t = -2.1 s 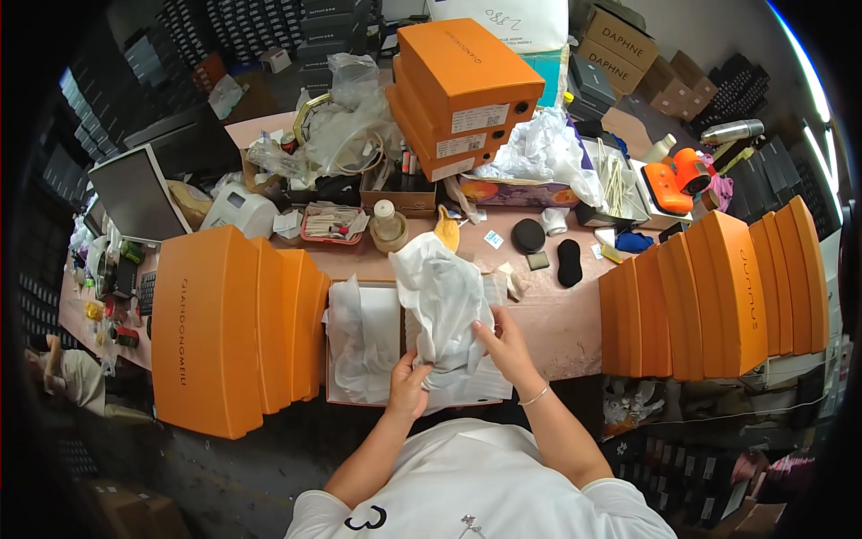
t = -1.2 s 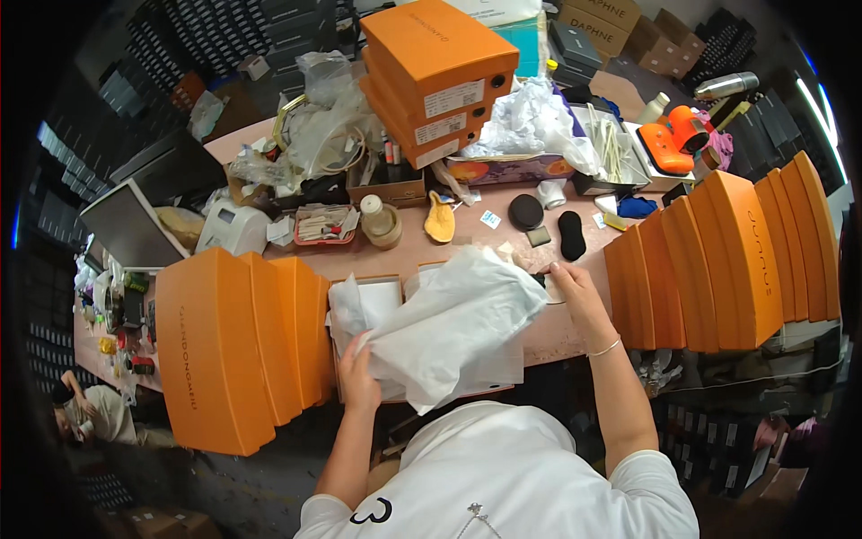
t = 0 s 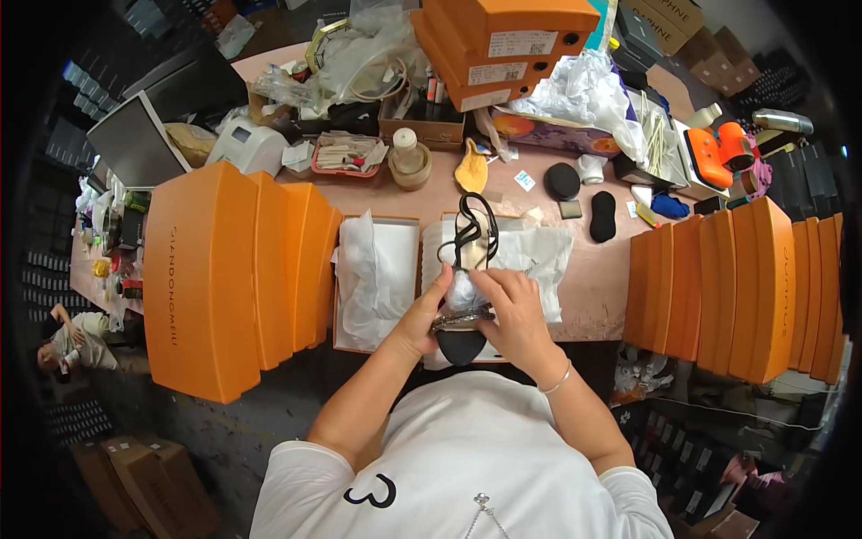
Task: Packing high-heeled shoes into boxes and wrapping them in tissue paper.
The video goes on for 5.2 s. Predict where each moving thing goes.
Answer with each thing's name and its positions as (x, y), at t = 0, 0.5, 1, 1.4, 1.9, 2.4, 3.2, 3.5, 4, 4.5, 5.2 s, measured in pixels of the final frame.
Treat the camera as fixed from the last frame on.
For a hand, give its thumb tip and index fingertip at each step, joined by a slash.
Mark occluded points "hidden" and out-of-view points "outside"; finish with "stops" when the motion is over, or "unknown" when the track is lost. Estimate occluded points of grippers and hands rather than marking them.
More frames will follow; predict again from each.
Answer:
black strappy high-heeled sandal: (466, 276) (479, 278) (476, 268) (509, 295) (519, 248) (541, 231) (502, 256) (482, 280) (434, 288) (427, 288) (425, 286)
black oblong sponge: (602, 216) (602, 216) (602, 216) (602, 216) (602, 216) (606, 212) (519, 238) (488, 281) (460, 363) (422, 336) (524, 271)
left hand: (445, 263)/(478, 273) (459, 281)/(485, 296) (453, 260)/(479, 266) (482, 265)/(520, 275) (508, 253)/(521, 231) (518, 221)/(540, 229) (473, 243)/(507, 250) (460, 282)/(488, 278) (403, 252)/(445, 269) (390, 255)/(428, 265) (383, 252)/(427, 260)
right hand: (481, 320)/(472, 281) (443, 369)/(462, 333) (490, 330)/(492, 300) (550, 308)/(525, 289) (547, 300)/(535, 285) (601, 221)/(616, 209) (528, 261)/(524, 231) (496, 309)/(491, 290) (481, 362)/(465, 346) (470, 335)/(463, 322) (512, 308)/(507, 291)

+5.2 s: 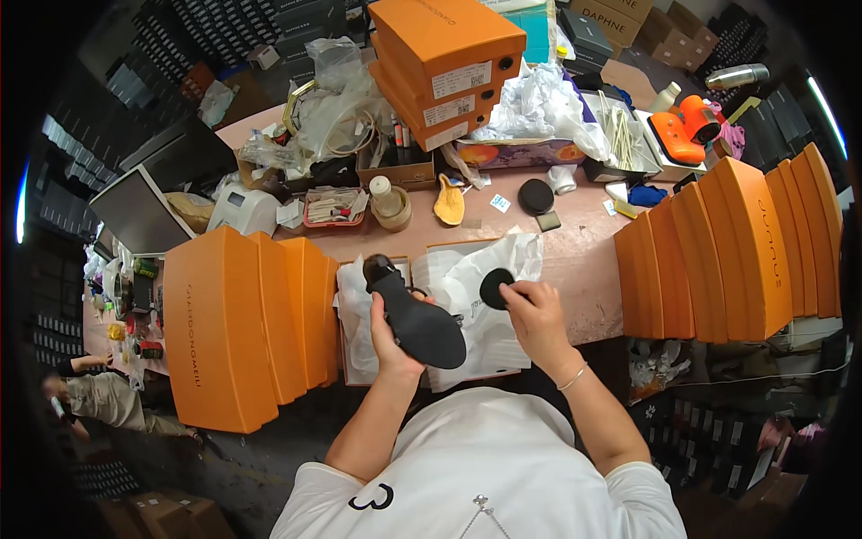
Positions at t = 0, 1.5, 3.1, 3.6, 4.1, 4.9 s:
black strappy high-heeled sandal: (412, 317) (422, 338) (460, 265) stops
white dust bag: (356, 321) (356, 321) (356, 321) (355, 321) (387, 336) (315, 246)
black oblong sponge: (497, 288) (453, 305) (560, 258) (559, 266) stops
left hand: (372, 293)/(411, 295) (395, 327)/(437, 329) (400, 311)/(378, 295) (348, 306)/(331, 294) (322, 314)/(342, 288) (336, 287)/(325, 273)
right hand: (493, 324)/(485, 309) (465, 329)/(447, 314) (562, 275)/(562, 252) (502, 313)/(495, 307) (454, 335)/(425, 337) (526, 304)/(523, 299)

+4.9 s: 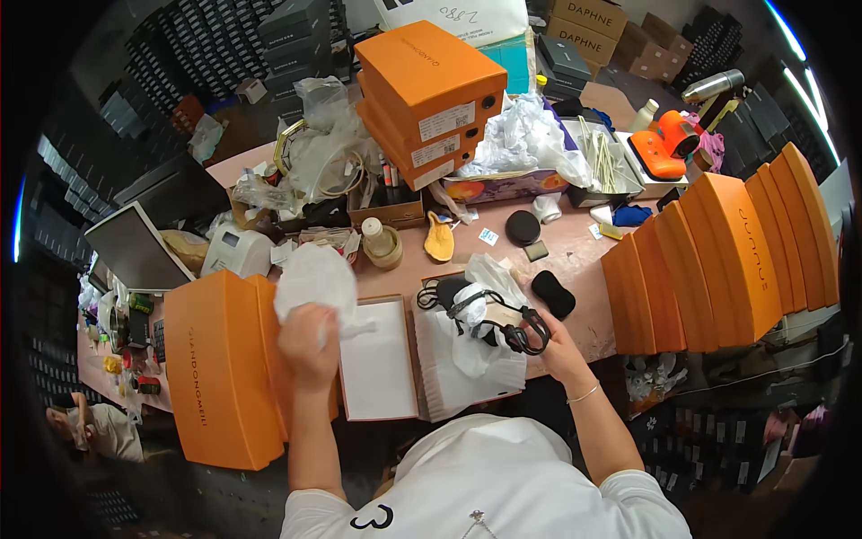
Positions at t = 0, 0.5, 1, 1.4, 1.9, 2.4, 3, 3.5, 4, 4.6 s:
black strappy high-heeled sandal: (496, 318) (470, 362) (437, 347) (428, 358) (405, 342) (369, 345) (419, 342) (441, 345) (456, 336) (449, 309)
white dust bag: (317, 286) (363, 290) stops
black oblong sponge: (552, 294) (552, 294) (552, 294) (552, 294) (552, 294) (552, 294) (552, 294) (552, 294) (552, 294) (543, 260)
white tissue stuffing wad: (470, 306) (455, 400) (461, 336) (476, 342) (447, 398) (474, 352) (422, 360) hidden hidden hidden
left hand: (337, 324)/(326, 310) (444, 359)/(480, 359) (439, 360)/(442, 338) (421, 372)/(438, 344) (415, 366)/(414, 336) (383, 359)/(384, 327) (410, 347)/(427, 338) (435, 349)/(450, 350) (428, 311)/(456, 297) (443, 292)/(448, 282)
right hand: (521, 331)/(518, 327) (513, 309)/(511, 288) (462, 366)/(466, 335) (468, 355)/(470, 330) (458, 397)/(468, 378) (476, 363)/(485, 351) (440, 391)/(431, 354) (431, 405)/(448, 387) (506, 336)/(465, 335) (544, 276)/(552, 259)

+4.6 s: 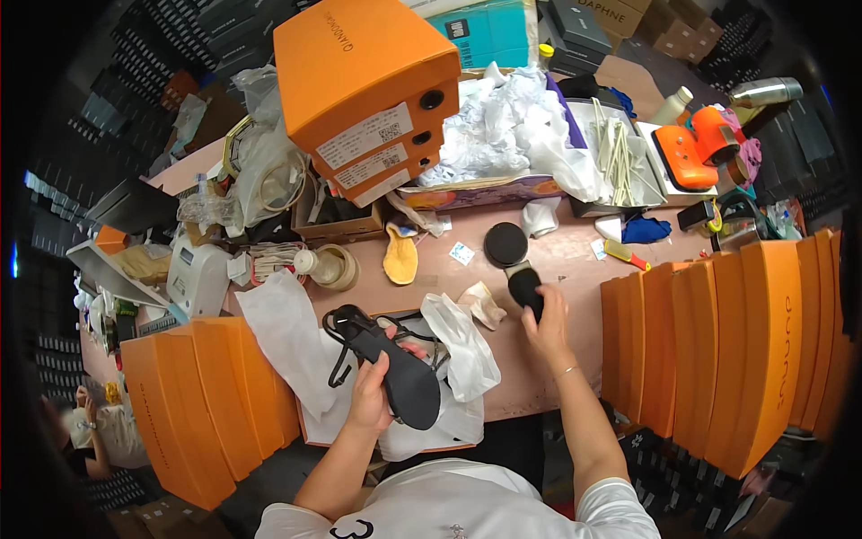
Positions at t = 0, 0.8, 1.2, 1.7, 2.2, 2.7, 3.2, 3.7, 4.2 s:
black strappy high-heeled sandal: (391, 367) (359, 404) (336, 415) (339, 427) (372, 466) (374, 473) (399, 471) (368, 465) (347, 433)
black oblong sponge: (527, 291) (362, 455) (397, 393) (335, 445) (370, 474) (396, 497) (381, 471) (396, 421) (382, 429)
left hand: (381, 350)/(395, 328) (333, 372)/(355, 363) (305, 389)/(337, 377) (295, 422)/(356, 397) (329, 463)/(398, 445) (352, 474)/(400, 453) (422, 490)/(433, 479) (373, 489)/(404, 467) (321, 402)/(367, 409)
right hand: (527, 306)/(539, 287) (399, 445)/(382, 438) (410, 422)/(396, 408) (370, 447)/(346, 441) (396, 478)/(375, 470) (426, 493)/(402, 486) (418, 489)/(407, 480) (415, 461)/(388, 455) (398, 456)/(369, 437)

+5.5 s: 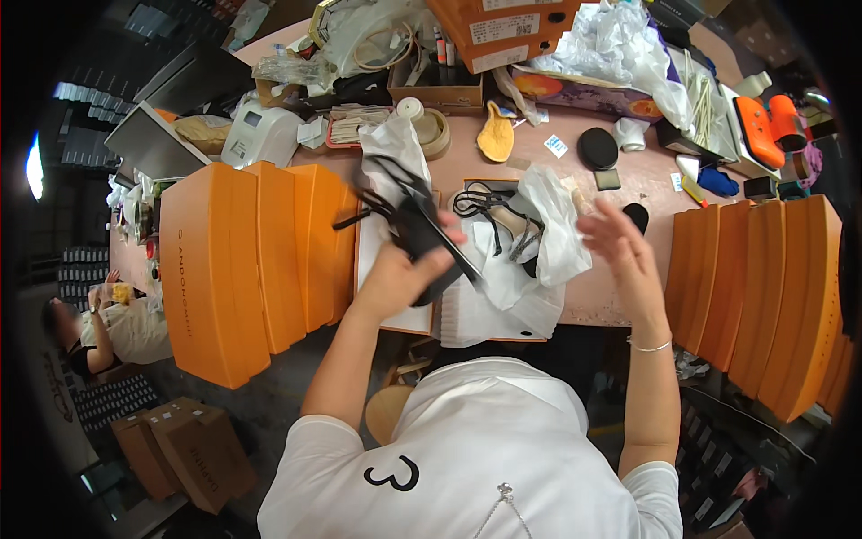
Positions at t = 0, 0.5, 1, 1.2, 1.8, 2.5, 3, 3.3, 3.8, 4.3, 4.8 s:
black strappy high-heeled sandal: (418, 236) (438, 274) (501, 283) (552, 271) (561, 281) (449, 335) (466, 345) hidden hidden hidden hidden
white dust bag: (395, 146) (395, 146) (395, 146) (406, 188) (387, 198) (409, 255) (466, 253) (521, 282) (630, 294) (669, 301) (626, 299)
left hand: (441, 259)/(453, 231) (413, 304)/(394, 262) (411, 249)/(396, 209) (370, 124)/(368, 144) (359, 199)/(365, 170) (381, 315)/(377, 288) (446, 343)/(459, 326) (513, 386)/(535, 373) (596, 415)/(619, 412) (514, 268)/(512, 249) (567, 276)/(573, 249)
right hand: (611, 241)/(596, 204) (457, 339)/(474, 276) (507, 340)/(514, 271) (571, 321)/(557, 255) (598, 301)/(563, 266) (453, 339)/(438, 310) (467, 296)/(470, 267) (525, 321)/(523, 280) (630, 292)/(621, 264) (688, 284)/(686, 270) (646, 299)/(644, 284)

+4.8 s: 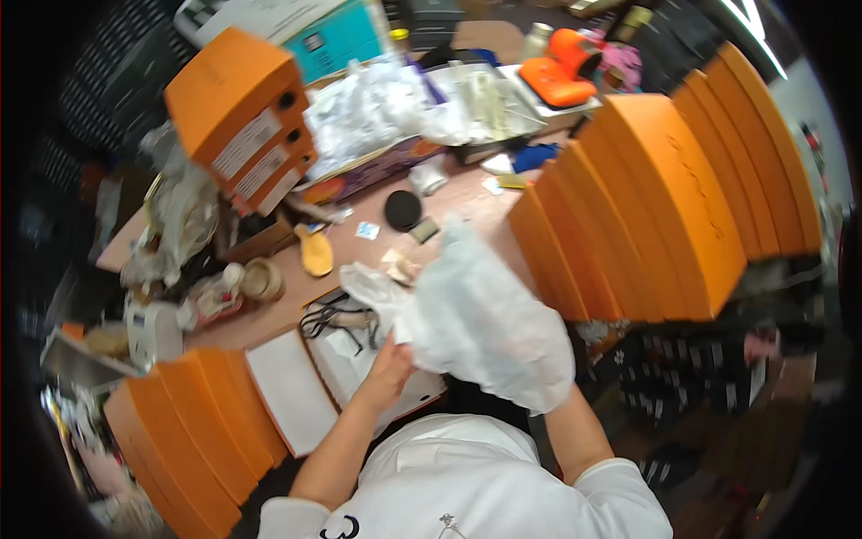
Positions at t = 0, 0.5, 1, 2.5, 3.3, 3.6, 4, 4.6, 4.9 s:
black strappy high-heeled sandal: hidden (458, 366) (501, 319) hidden hidden hidden hidden hidden hidden
white dust bag: (485, 323) (224, 296) (460, 392) (542, 363) (551, 347) (544, 355) (540, 367) (540, 367) (546, 355)
crumpled white dust bag: hidden hidden hidden (516, 276) (544, 338) hidden hidden hidden hidden
crumpled white dust bag: hidden hidden hidden hidden hidden hidden hidden (516, 286) (529, 303)
left hand: (404, 345)/(409, 315) (184, 327)/(172, 301) (416, 399)/(416, 363) (512, 275)/(504, 270) (552, 373)/(554, 367) (549, 363)/(549, 361) (556, 275)/(556, 265) (510, 263)/(503, 260) (529, 303)/(521, 295)
right hand: (516, 305)/(510, 292) (483, 406)/(469, 378) (508, 344)/(471, 319) (539, 363)/(538, 362) (548, 356)/(541, 339) (538, 363)/(532, 350) (541, 365)/(535, 359) (540, 364)/(535, 358) (550, 357)/(547, 348)

